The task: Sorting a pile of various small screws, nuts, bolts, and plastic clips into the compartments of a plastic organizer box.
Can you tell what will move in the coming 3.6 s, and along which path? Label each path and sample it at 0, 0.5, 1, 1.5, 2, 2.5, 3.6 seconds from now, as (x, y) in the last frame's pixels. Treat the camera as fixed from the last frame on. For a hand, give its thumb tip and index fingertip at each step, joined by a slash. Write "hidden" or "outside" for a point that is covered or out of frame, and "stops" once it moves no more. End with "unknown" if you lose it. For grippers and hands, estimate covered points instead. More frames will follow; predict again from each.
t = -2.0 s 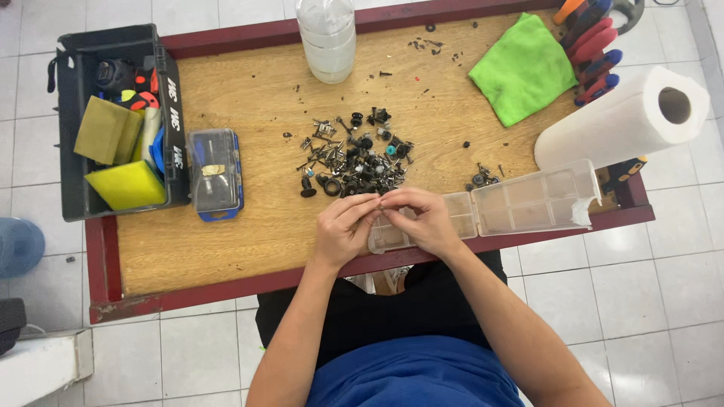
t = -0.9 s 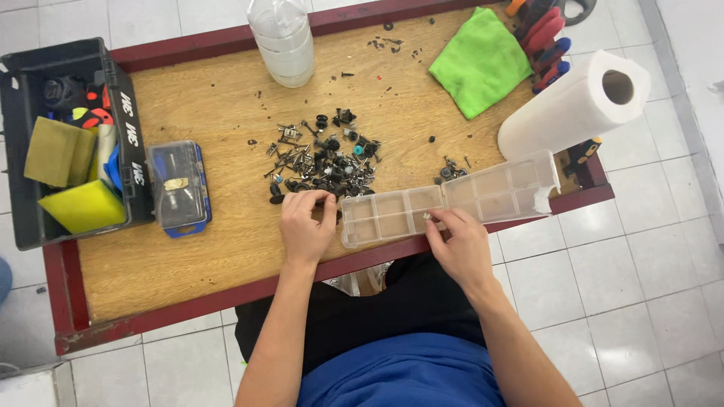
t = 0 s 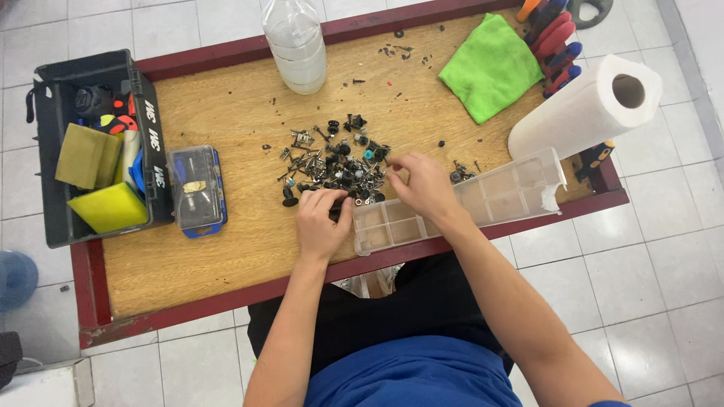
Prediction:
black plastic push clip: (381, 153) (380, 162) (367, 209) (372, 213) (435, 203) (425, 204) (425, 204)
left hand: (350, 199)/(348, 195) (347, 197)/(345, 191) (363, 212)/(364, 206) (364, 213)/(363, 208) (339, 197)/(337, 194) (351, 199)/(347, 189) (352, 207)/(356, 207)
right hand: (389, 176)/(388, 164) (375, 173)/(374, 158) (372, 216)/(371, 200) (372, 219)/(375, 204) (436, 212)/(436, 197) (408, 226)/(403, 215) (366, 229)/(361, 207)

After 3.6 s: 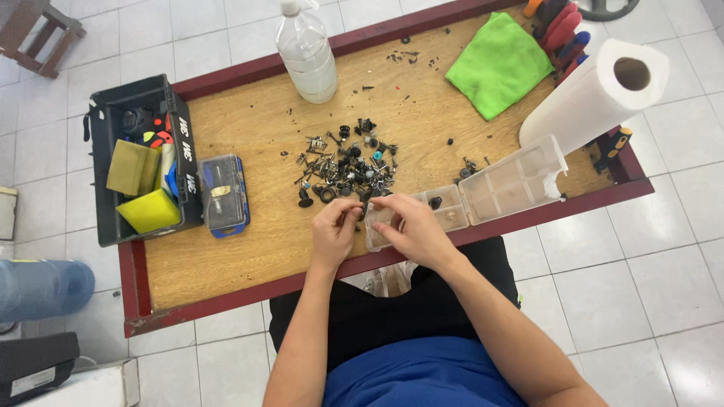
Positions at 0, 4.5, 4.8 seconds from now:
left hand: (362, 205)/(366, 205) (354, 195)/(355, 194) (354, 193)/(355, 192)

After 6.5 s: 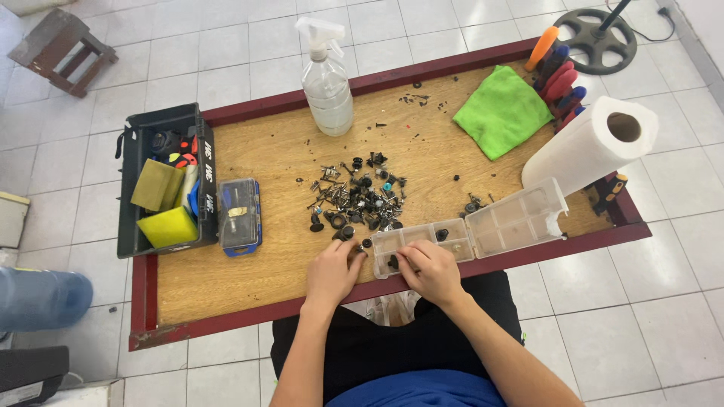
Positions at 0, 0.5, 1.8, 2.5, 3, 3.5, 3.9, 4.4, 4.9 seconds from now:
small black plastic clip: hidden hidden (350, 258) (340, 252) (346, 250) (389, 247) (394, 243) (391, 244) (387, 256)
left hand: (363, 256)/(358, 245) (360, 255)/(357, 243) (352, 264)/(353, 236) (345, 259)/(343, 234) (353, 251)/(353, 240) (387, 251)/(389, 241) (394, 250)/(391, 241) (383, 244)/(384, 239) (360, 241)/(362, 234)
right hand: (400, 256)/(400, 254) (409, 257)/(411, 259) (380, 263)/(392, 241) (387, 266)/(399, 247) (394, 252)/(398, 248) (392, 255)/(390, 240) (397, 248)/(390, 238) (399, 253)/(394, 242) (389, 265)/(387, 259)

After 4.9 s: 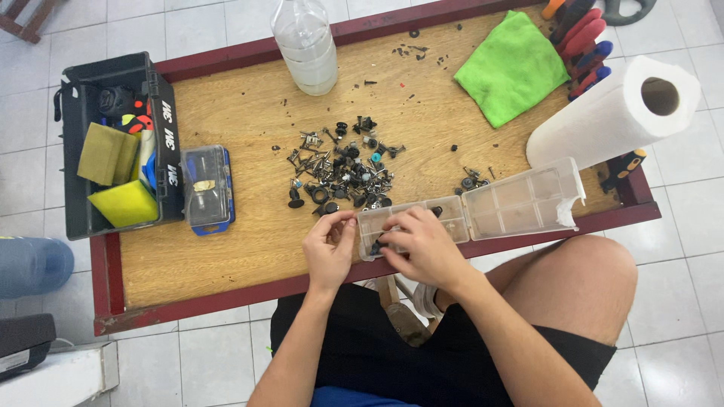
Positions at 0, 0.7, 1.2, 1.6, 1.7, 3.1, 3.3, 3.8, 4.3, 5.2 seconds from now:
left hand: (353, 222)/(355, 215) (340, 207)/(340, 198) unknown
right hand: (385, 250)/(382, 243) (374, 265)/(383, 250) (397, 221)/(387, 207) (400, 228)/(392, 218) (395, 239)/(387, 222) (401, 232)/(398, 211) (403, 228)/(400, 218) (409, 230)/(402, 232) (413, 233)/(405, 236) (409, 236)/(405, 236)

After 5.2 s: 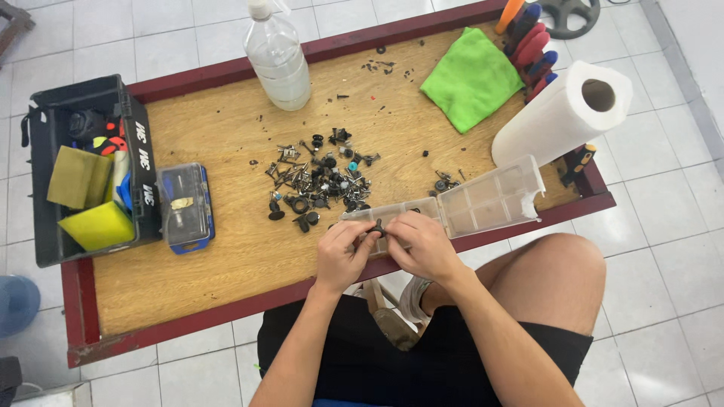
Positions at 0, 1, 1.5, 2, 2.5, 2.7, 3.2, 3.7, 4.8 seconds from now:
black wide-head plastic rivet: (377, 228) (355, 228) hidden hidden hidden hidden hidden hidden hidden
large round black plastic clip: (300, 205) (300, 205) (300, 205) (300, 205) (300, 205) (299, 203) (296, 200) (339, 219) (272, 212)
left hand: (378, 232)/(377, 227) (343, 223)/(345, 221) (356, 224)/(351, 234) (360, 241)/(361, 238) (330, 229)/(330, 227) (307, 210)/(304, 201) (307, 202)/(299, 191) (324, 211)/(347, 208) (284, 221)/(271, 205)
right hand: (387, 236)/(384, 236) (383, 233)/(378, 229) (380, 236)/(376, 232) (381, 236)/(376, 234) (363, 267)/(363, 256) (361, 265)/(362, 254) (365, 244)/(365, 244) (403, 210)/(400, 212) (376, 234)/(375, 230)

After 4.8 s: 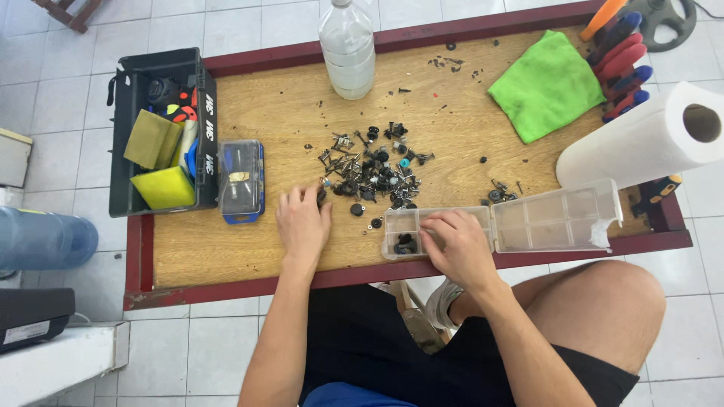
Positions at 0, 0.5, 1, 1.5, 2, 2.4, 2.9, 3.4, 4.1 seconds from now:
large round black plastic clip: (321, 196) (383, 207) (409, 222) (409, 222) (409, 222) (409, 222) (409, 222) (409, 222) hidden
black long-stem plastic clip: (334, 203) (334, 203) (334, 203) (333, 220) (405, 217) (397, 217) hidden hidden hidden
left hand: (331, 206)/(321, 188) (386, 214)/(387, 200) (394, 218)/(393, 199) (337, 220)/(335, 207) (400, 218)/(409, 205) (389, 218)/(391, 213) (393, 222)/(387, 220) (399, 214)/(405, 209) (407, 224)/(400, 219)

